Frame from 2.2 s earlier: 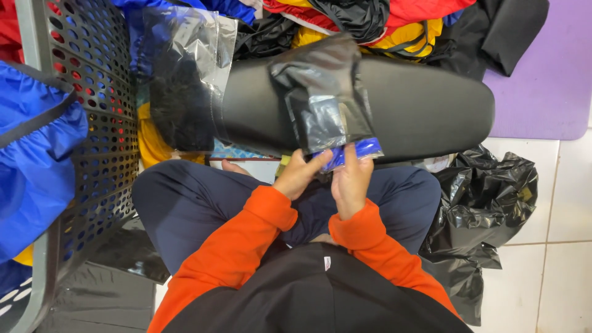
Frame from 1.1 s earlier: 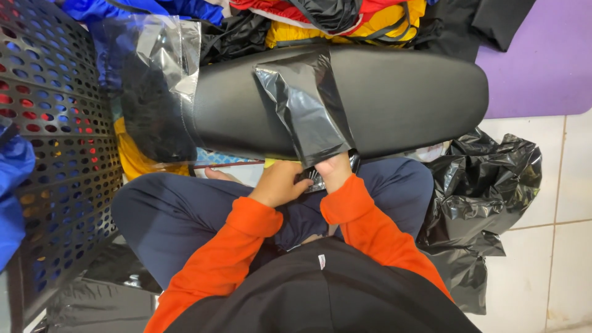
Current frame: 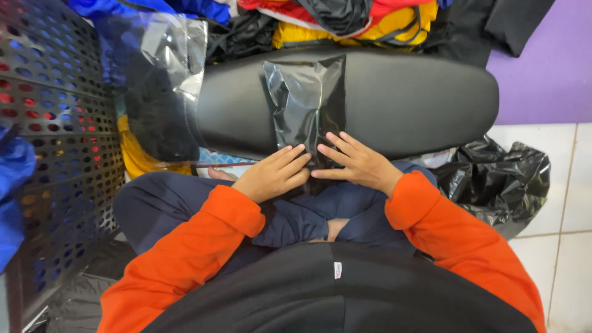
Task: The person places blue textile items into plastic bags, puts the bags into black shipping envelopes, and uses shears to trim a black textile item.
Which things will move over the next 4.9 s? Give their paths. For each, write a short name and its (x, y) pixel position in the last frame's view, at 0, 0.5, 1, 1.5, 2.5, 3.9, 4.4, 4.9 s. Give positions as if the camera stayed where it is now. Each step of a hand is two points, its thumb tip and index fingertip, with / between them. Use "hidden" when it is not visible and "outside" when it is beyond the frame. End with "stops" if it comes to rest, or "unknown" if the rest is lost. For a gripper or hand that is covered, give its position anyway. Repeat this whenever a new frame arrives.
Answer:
black plastic shipping envelope: (307, 113) (316, 128) (314, 119) (314, 122) (307, 115) (309, 136) (300, 126) (323, 135)
left hand: (302, 172)/(309, 167) (284, 171)/(286, 170) (286, 148)/(281, 147) (287, 124)/(282, 124) (275, 117)/(273, 121) (302, 137)/(299, 122) (299, 126)/(292, 128) (306, 127)/(303, 120)
right hand: (334, 167)/(313, 171) (343, 177)/(329, 175) (358, 155)/(346, 158) (358, 133)/(349, 136) (345, 107)/(353, 107) (340, 116)/(338, 109) (325, 107)/(337, 87) (355, 110)/(364, 88)

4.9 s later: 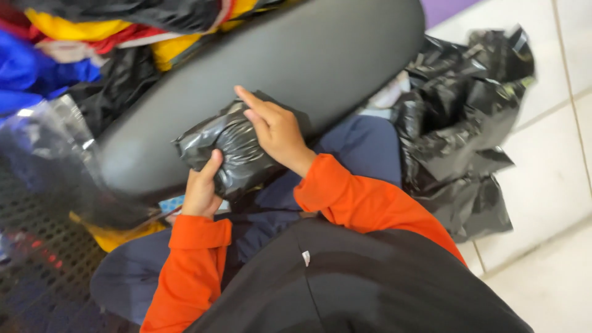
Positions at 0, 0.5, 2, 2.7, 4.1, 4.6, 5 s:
black plastic shipping envelope: (236, 148) (351, 156) (456, 77) (483, 145) (489, 138) stops
black elastic-edged fabric cover: (162, 13) (162, 13) (162, 13) (162, 13) (162, 13) (99, 27) (139, 56)
left hand: (217, 149)/(218, 138) (341, 174)/(336, 152) (504, 117)/(529, 117) (395, 164)/(423, 103) (216, 140)/(206, 131) (189, 131)/(188, 109) (186, 106)/(172, 93)
right hand: (247, 110)/(239, 86) (398, 147)/(422, 107) (480, 120)/(486, 129) (541, 150)/(518, 141) (203, 84)/(188, 74) (179, 92)/(181, 90) (202, 147)/(192, 128)

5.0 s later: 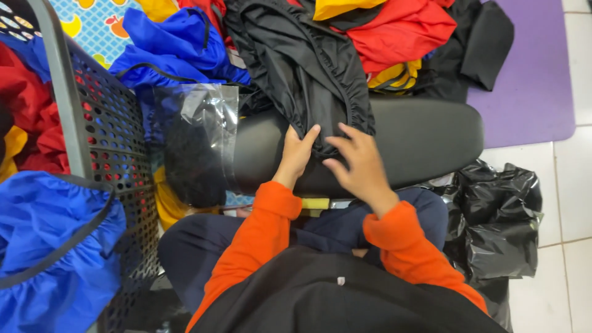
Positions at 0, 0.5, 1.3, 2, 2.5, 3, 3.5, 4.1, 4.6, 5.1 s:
black elastic-edged fabric cover: (305, 79) (296, 81) (290, 93) (308, 95) (306, 96) (314, 96) (330, 124) (323, 130) (322, 132) (333, 151)
left hand: (317, 125)/(303, 111) (317, 118)/(285, 112) (262, 116)/(256, 110) (303, 126)/(291, 92) (321, 133)/(333, 123) (325, 128)/(331, 118) (322, 141)/(317, 139) (323, 145)/(322, 129) (307, 144)/(314, 135) (300, 156)/(308, 158)
right hand: (329, 157)/(331, 140) (353, 113)/(357, 95) (362, 145)/(334, 132) (361, 129)/(354, 104) (364, 126)/(376, 116) (350, 136)/(350, 134) (431, 125)/(428, 136) (398, 113)/(400, 101) (383, 136)/(380, 150) (402, 112)/(404, 137)

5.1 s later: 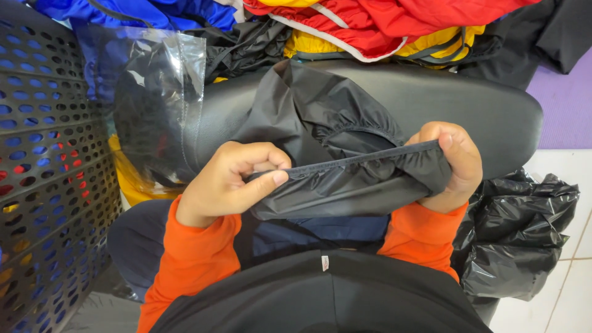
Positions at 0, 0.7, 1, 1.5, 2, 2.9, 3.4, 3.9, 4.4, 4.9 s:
black elastic-edged fabric cover: (333, 148) (305, 124) (293, 112) (307, 128) (316, 129) (315, 133) (368, 227) (342, 332) outside outside
left hand: (279, 173)/(289, 177) (235, 131)/(244, 115) (353, 192)/(351, 168) (253, 153)/(254, 158) (244, 139)/(243, 141) (233, 123)/(228, 140) (200, 300)/(189, 309) outside outside outside
right hand: (439, 131)/(432, 165) (418, 159)/(409, 169) (361, 185)/(360, 187) (458, 159)/(473, 158) (464, 140)/(443, 154) (431, 150)/(452, 138) (579, 211)/(559, 202) outside outside outside

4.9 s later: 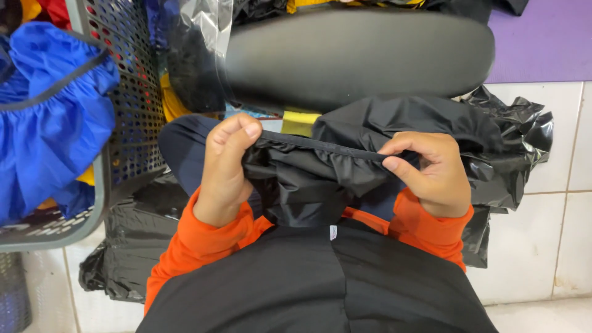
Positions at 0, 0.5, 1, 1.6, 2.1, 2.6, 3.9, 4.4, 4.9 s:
black elastic-edged fabric cover: (338, 157) (340, 139) (354, 106) (317, 126) (326, 131) (355, 117) (314, 122) (302, 116) (326, 118)
left hand: (249, 125)/(249, 138) (242, 110)/(241, 123) (329, 153)/(321, 148) (264, 105)/(269, 120) (263, 90)/(259, 104) (346, 140)/(345, 127) (288, 117)/(292, 102) (282, 121)/(290, 104) (320, 131)/(319, 114)
right hand: (382, 158)/(380, 157) (386, 145)/(379, 138) (348, 151)/(354, 138) (370, 141)/(366, 145) (386, 129)/(386, 143) (367, 137)/(369, 150) (340, 131)/(344, 117) (347, 127)/(350, 128) (362, 137)/(364, 146)

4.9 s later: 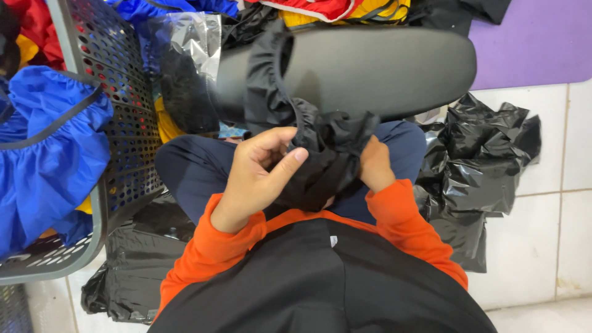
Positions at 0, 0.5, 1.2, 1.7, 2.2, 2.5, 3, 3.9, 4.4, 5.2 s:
black elastic-edged fabric cover: (310, 139) (313, 138) (306, 125) (312, 127) (312, 127) (310, 127) (309, 125) stops
black-handled scissors: hidden hidden (371, 189) (370, 186) (372, 185) (373, 185) (374, 186) (414, 178) (399, 162) (369, 175)
left hand: (304, 151)/(303, 136) (313, 161)/(314, 140) (333, 174)/(337, 151) (330, 173)/(344, 151) (329, 170)/(347, 147) (329, 171)/(344, 148) (332, 170)/(346, 147) (332, 170)/(350, 149) (331, 168)/(348, 150) (336, 167)/(345, 151)
right hand: (354, 148)/(356, 157) (385, 147)/(381, 141) (372, 199)/(381, 177) (370, 198)/(377, 172) (373, 199)/(379, 174) (373, 195)/(378, 173) (375, 189)/(377, 172) (382, 174)/(412, 162) (376, 149)/(404, 139) (347, 155)/(364, 160)

